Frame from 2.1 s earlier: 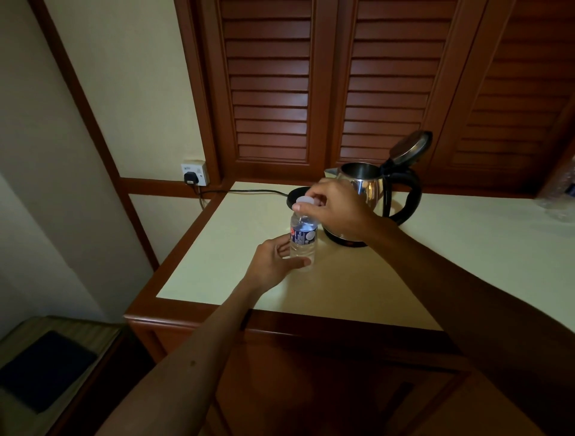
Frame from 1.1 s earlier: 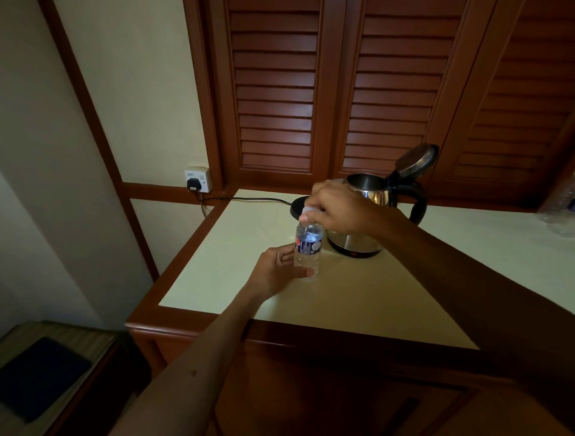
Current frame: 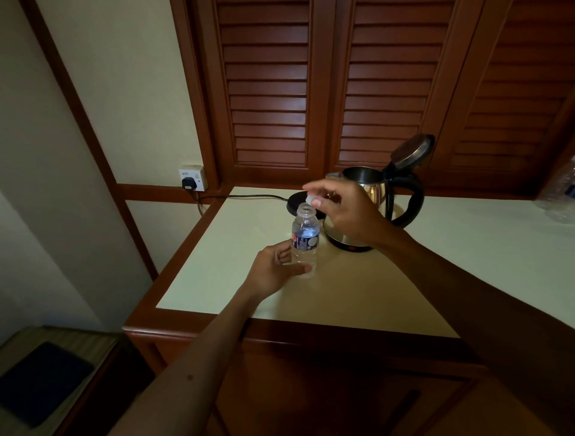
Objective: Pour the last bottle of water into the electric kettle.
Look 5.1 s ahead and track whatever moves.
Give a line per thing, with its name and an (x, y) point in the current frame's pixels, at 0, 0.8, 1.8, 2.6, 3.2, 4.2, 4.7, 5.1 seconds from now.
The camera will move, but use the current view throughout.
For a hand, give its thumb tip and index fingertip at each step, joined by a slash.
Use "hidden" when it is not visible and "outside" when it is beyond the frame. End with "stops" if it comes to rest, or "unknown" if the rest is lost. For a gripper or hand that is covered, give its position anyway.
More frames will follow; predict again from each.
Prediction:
small clear plastic water bottle: (305, 241) (301, 239) (321, 188) (323, 179) (323, 177) (325, 171) stops
white plastic bottle cap: (314, 200) (347, 271) stops
left hand: (311, 271)/(309, 247) (314, 265)/(293, 222) (328, 204)/(319, 169) (323, 188)/(328, 148) (322, 184)/(331, 144) (321, 178)/(338, 142) (323, 176)/(340, 142) (329, 176)/(344, 143)
right hand: (313, 199)/(304, 185) (375, 273)/(373, 258) (382, 274)/(379, 260) stops

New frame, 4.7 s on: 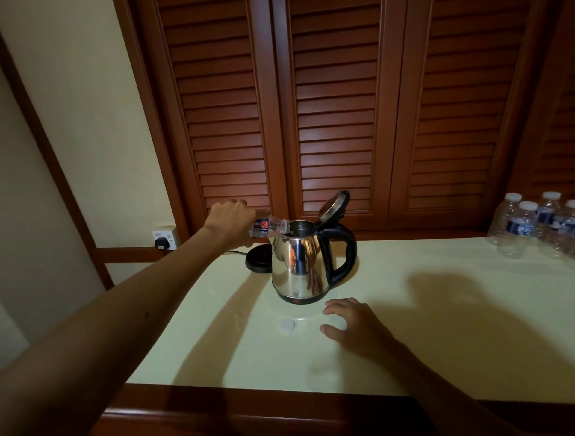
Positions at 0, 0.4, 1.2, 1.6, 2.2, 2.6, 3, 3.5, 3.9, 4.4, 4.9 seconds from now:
small clear plastic water bottle: (259, 228) (261, 226) (271, 218) (273, 218) (254, 235) (250, 282) (245, 290) stops
white plastic bottle cap: (287, 325) (287, 325) (287, 325) (287, 325) (287, 325) (287, 325) (283, 320) (239, 260) stops
left hand: (255, 234)/(269, 202) (261, 233)/(273, 202) (265, 217)/(288, 199) (269, 215)/(291, 202) (253, 248)/(256, 221) (261, 295)/(249, 266) (251, 310)/(241, 275) (250, 310)/(241, 274) (250, 303)/(238, 275) stops
right hand: (321, 325)/(323, 310) (321, 326)/(323, 310) (321, 325)/(322, 310) (321, 324)/(323, 310) (320, 323)/(325, 315) (292, 318)/(302, 310) (277, 327)/(278, 318) (240, 263)/(231, 252) (224, 259)/(247, 257) (226, 260)/(255, 261) (233, 264)/(247, 261)

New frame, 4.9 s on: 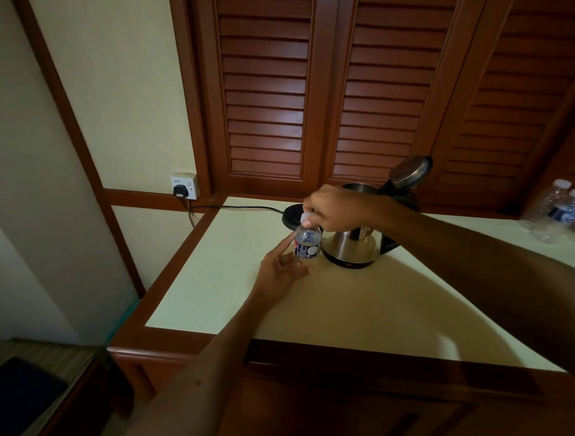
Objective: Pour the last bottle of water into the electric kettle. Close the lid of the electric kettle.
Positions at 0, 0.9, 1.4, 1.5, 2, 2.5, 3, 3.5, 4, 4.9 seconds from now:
small clear plastic water bottle: (306, 249) (363, 255) (540, 261) (573, 258) outside outside stops
white plastic bottle cap: (307, 218) (368, 225) (550, 236) outside outside stops
left hand: (312, 265)/(302, 231) (315, 281)/(318, 273) (453, 278)/(451, 279) (471, 271)/(472, 272) (504, 251)/(490, 245) (509, 250)/(492, 246) (469, 278)/(468, 279) (324, 232)/(329, 228) (354, 234)/(337, 204) (360, 241)/(333, 199)
right hand: (303, 222)/(315, 221) (356, 241)/(355, 224) (524, 257)/(536, 234) (557, 254)/(573, 235) outside outside (513, 261)/(516, 257) (418, 203)/(425, 182) (385, 192)/(384, 177) (413, 205)/(405, 198)

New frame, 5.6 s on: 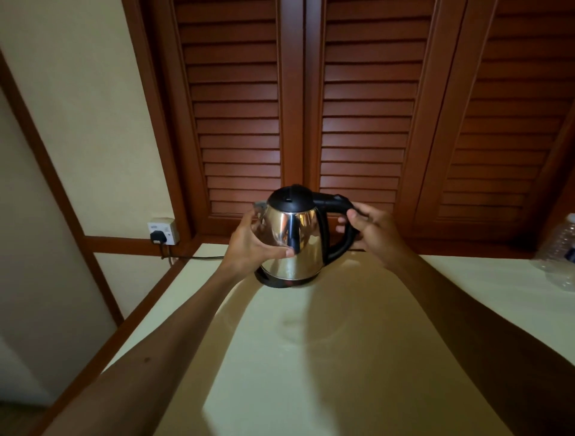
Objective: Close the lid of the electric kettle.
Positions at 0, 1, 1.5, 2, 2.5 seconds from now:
left hand: (295, 256)/(267, 210) (275, 250)/(256, 214) (277, 253)/(254, 216) (278, 253)/(255, 219) (277, 253)/(256, 221)
right hand: (350, 213)/(342, 202) (326, 216)/(320, 207) (325, 211)/(317, 210) (312, 203)/(310, 213) (314, 201)/(311, 213)

